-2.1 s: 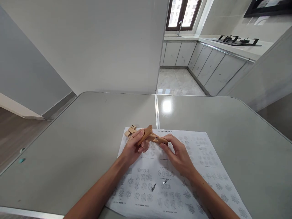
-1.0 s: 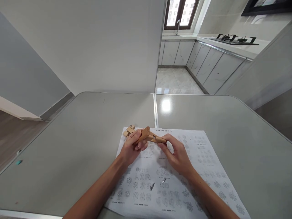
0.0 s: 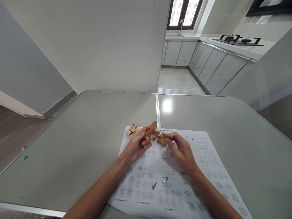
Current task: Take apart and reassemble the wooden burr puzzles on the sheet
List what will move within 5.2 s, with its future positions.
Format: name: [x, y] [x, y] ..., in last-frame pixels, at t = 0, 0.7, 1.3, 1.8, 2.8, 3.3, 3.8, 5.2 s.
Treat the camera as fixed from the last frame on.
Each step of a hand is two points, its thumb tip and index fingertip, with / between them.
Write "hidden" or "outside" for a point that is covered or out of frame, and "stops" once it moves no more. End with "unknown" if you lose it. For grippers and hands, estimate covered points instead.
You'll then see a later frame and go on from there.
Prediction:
flat wooden plank with closed slot: [150, 130] [159, 145] [159, 147] [159, 148] [144, 140] [137, 137] stops
flat wooden plank with notched slot: [165, 136] [167, 132] [161, 134] [161, 133] [156, 137] [150, 139] stops
flat wooden plank with notched slot: [161, 141] [161, 141] [161, 141] [161, 141] [151, 137] [144, 136] stops
pale notched wooden block: [135, 127] [135, 127] [135, 127] [135, 127] [133, 126] [133, 126] [129, 126] [129, 124]
left hand: [146, 127]/[148, 134] [157, 135]/[158, 141] [157, 139]/[154, 139] [155, 139]/[153, 139] [146, 132]/[143, 126] [129, 118]/[130, 120] [126, 121]/[128, 122] [122, 119]/[124, 121]
right hand: [166, 139]/[162, 138] [173, 133]/[170, 136] [167, 137]/[165, 136] [166, 138]/[164, 134] [160, 142]/[161, 144] [160, 144]/[155, 145] [167, 137]/[165, 144] [173, 130]/[177, 142]

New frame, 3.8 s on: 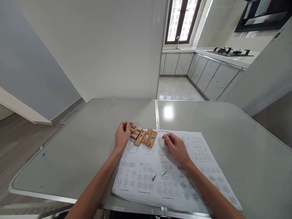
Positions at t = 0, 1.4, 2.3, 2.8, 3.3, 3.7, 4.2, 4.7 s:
pale notched wooden block: [133, 126] [132, 126] [132, 125] [132, 125] [131, 128] [131, 129] [130, 129] [129, 131]
left hand: [130, 122]/[131, 124] [127, 121]/[128, 123] [127, 123]/[129, 124] [133, 128]/[133, 121] [128, 138]/[137, 123] [129, 137]/[138, 125] [129, 137]/[135, 126] [132, 139]/[134, 125]
right hand: [164, 135]/[164, 142] [169, 129]/[173, 140] [164, 133]/[170, 142] stops

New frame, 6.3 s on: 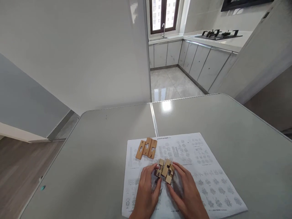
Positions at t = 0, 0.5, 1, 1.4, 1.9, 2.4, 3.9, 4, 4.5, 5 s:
pale notched wooden block: [160, 168] [156, 166] [156, 167] [156, 168] [157, 167] [155, 168] [155, 170] [155, 170] [150, 171] [148, 166]
pale wooden block with narrow notch: [166, 168] [165, 170] [165, 170] [165, 170] [165, 170] [165, 170] [158, 181] [156, 181] [162, 175] [162, 178]
pale notched wooden block: [170, 175] [171, 177] [168, 174] [174, 177] [163, 184] [171, 173] [170, 176] stops
left hand: [158, 178]/[159, 166] [154, 174]/[151, 163] [157, 177]/[154, 166] [156, 177]/[153, 167] [154, 183]/[153, 175] [154, 179]/[151, 171] [156, 188]/[153, 176] [158, 189]/[155, 176] [145, 173]/[147, 171] [143, 169]/[151, 171]
right hand: [172, 182]/[172, 166] [171, 185]/[174, 168] [168, 185]/[170, 163] [183, 184]/[169, 166] [175, 189]/[157, 172] [172, 179]/[172, 162] [158, 193]/[158, 167] [157, 193]/[158, 168] [163, 177]/[159, 169] [164, 176]/[162, 165]

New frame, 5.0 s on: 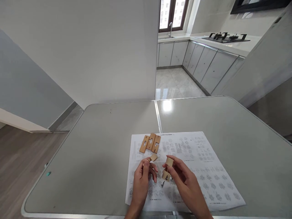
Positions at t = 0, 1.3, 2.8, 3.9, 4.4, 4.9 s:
pale notched wooden block: [153, 158] [160, 177] [160, 174] [156, 166] stops
pale wooden block with narrow notch: [167, 168] [163, 179] [165, 179] [159, 171] [160, 172] [161, 172]
pale notched wooden block: [178, 164] [178, 164] hidden [177, 167] [171, 172] [170, 167]
left hand: [149, 160]/[155, 163] [159, 168]/[159, 191] [171, 192]/[164, 166] [165, 177]/[157, 160] [166, 179]/[158, 160] [167, 180]/[159, 161]
right hand: [169, 166]/[166, 158] [163, 174]/[161, 169] [167, 167]/[166, 172] [177, 175]/[176, 160] [168, 181]/[169, 164] [171, 171]/[165, 170]

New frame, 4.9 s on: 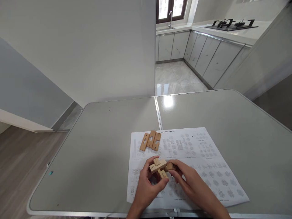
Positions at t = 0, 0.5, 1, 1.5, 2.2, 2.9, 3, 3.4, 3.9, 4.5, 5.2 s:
flat wooden plank with closed slot: [144, 142] [144, 142] [144, 142] [144, 142] [144, 142] [144, 142] [144, 142] [144, 142] [144, 142] [145, 140] [153, 152]
flat wooden plank with notched slot: [156, 142] [156, 142] [156, 142] [156, 142] [156, 142] [156, 142] [156, 142] [156, 142] [156, 142] [157, 140] [167, 157]
flat wooden plank with notched slot: [151, 139] [151, 139] [151, 139] [151, 139] [151, 139] [151, 139] [151, 139] [151, 139] [151, 139] [153, 138] [162, 153]
pale notched wooden block: [158, 165] [159, 170] [161, 174] [160, 175] [183, 151] [202, 140] [204, 139] stops
pale wooden block with narrow notch: [161, 171] [164, 174] [167, 179] [166, 179] [185, 155] [202, 140] [204, 138] stops
pale notched wooden block: [170, 167] [169, 170] [167, 174] [166, 175] [183, 152] [202, 142] [204, 140] stops
left hand: [167, 178]/[159, 159] [171, 184]/[163, 162] [177, 192]/[169, 164] [174, 193]/[166, 165] [171, 183]/[163, 159] [169, 180]/[166, 165] [169, 179]/[166, 165] [167, 175]/[167, 166] [155, 156]/[155, 152] [157, 152]/[155, 140] [163, 170]/[166, 158]
right hand: [171, 169]/[165, 169] [172, 172]/[166, 168] [171, 177]/[165, 176] [171, 172]/[170, 178] [191, 150]/[194, 167] unknown

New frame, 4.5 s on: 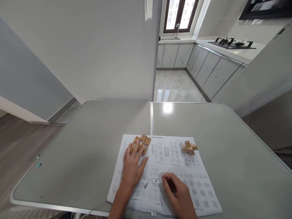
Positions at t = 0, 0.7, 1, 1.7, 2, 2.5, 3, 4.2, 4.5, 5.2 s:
flat wooden plank with closed slot: [135, 144] [140, 156] [143, 161] [144, 164] [145, 165] [145, 166] [145, 167] [147, 172] [142, 169] [144, 171]
flat wooden plank with notched slot: [146, 145] [152, 162] [155, 172] [156, 177] [156, 177] [163, 181] [153, 191] [149, 180] stops
flat wooden plank with notched slot: [141, 142] [147, 158] [149, 166] [146, 184] stops
left hand: [145, 157]/[144, 145] [147, 175]/[151, 163] [149, 183]/[153, 174] [142, 171]/[140, 164] [142, 171]/[141, 168] [140, 173]/[140, 175] [139, 174]/[138, 178] [142, 181]/[142, 182] [138, 178]/[138, 179] [141, 180]/[142, 180]
right hand: [163, 180]/[161, 183] [164, 179]/[162, 182] [164, 179]/[162, 181] [156, 185]/[161, 166] [155, 185]/[160, 165] [165, 185]/[165, 165] [154, 186]/[148, 184] [151, 180]/[150, 187] [153, 183]/[150, 188] [154, 182]/[155, 192]

